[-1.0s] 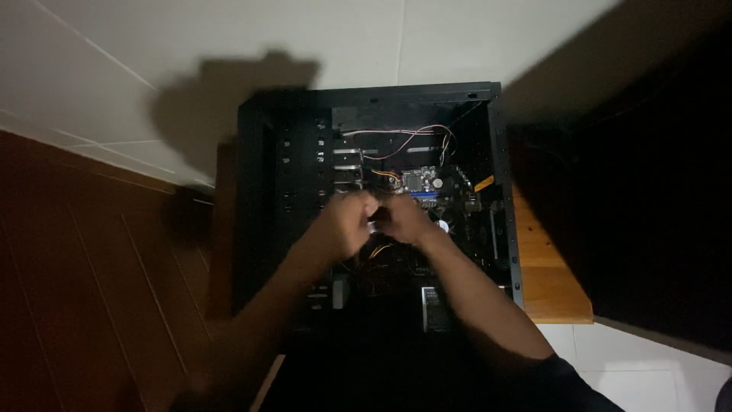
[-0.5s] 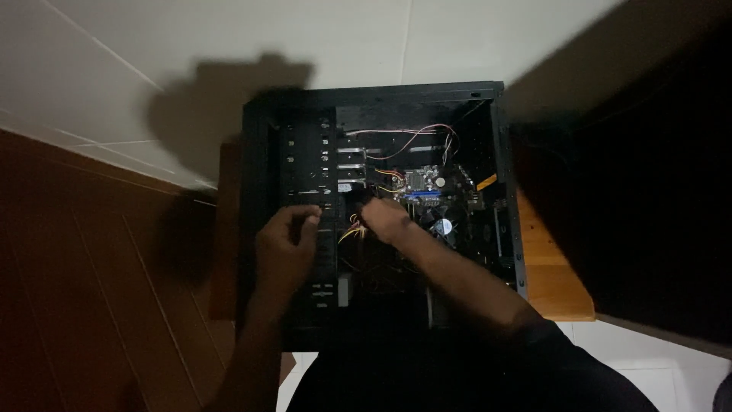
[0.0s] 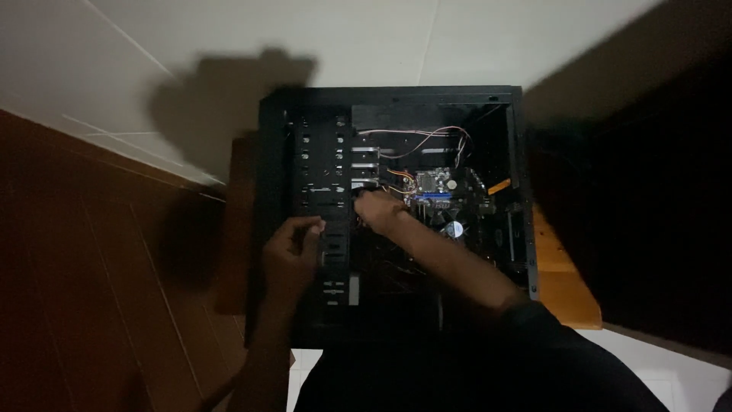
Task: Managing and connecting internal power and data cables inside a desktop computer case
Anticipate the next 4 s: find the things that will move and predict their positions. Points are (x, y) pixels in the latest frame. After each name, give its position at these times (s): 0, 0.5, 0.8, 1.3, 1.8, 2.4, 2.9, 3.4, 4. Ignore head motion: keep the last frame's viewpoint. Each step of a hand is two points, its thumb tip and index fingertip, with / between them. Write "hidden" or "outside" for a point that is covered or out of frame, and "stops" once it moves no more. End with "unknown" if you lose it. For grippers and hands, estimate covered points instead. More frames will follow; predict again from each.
bundle of multicolored power cables: (368, 223) (373, 222) (373, 221) (375, 233) (377, 231) (393, 217) (395, 213) (384, 224) (381, 224)
left hand: (312, 226)/(318, 221) (308, 234)/(314, 229) (310, 233)/(315, 228) (307, 235)/(312, 229) (307, 234)/(313, 228) (385, 204)/(386, 212) (379, 195)/(379, 206) (389, 205)/(387, 207) (381, 233)/(377, 233)
right hand: (359, 213)/(372, 218) (366, 210)/(375, 217) (386, 218)/(386, 209) (359, 257)/(355, 256) (365, 259)/(368, 261) (395, 229)/(405, 237) (413, 213)/(414, 217) (413, 208)/(413, 205) (411, 205)/(414, 203)

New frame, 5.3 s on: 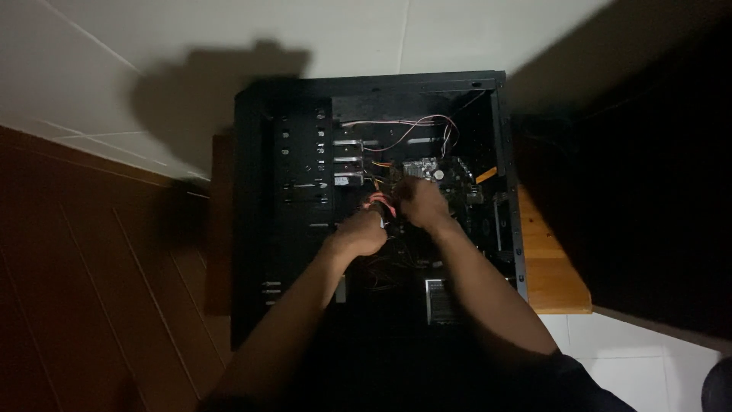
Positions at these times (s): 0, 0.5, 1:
left hand: (382, 233)/(380, 218) (387, 238)/(393, 224) (383, 237)/(397, 219)
right hand: (401, 198)/(400, 190) (422, 186)/(416, 177) (413, 181)/(409, 175)

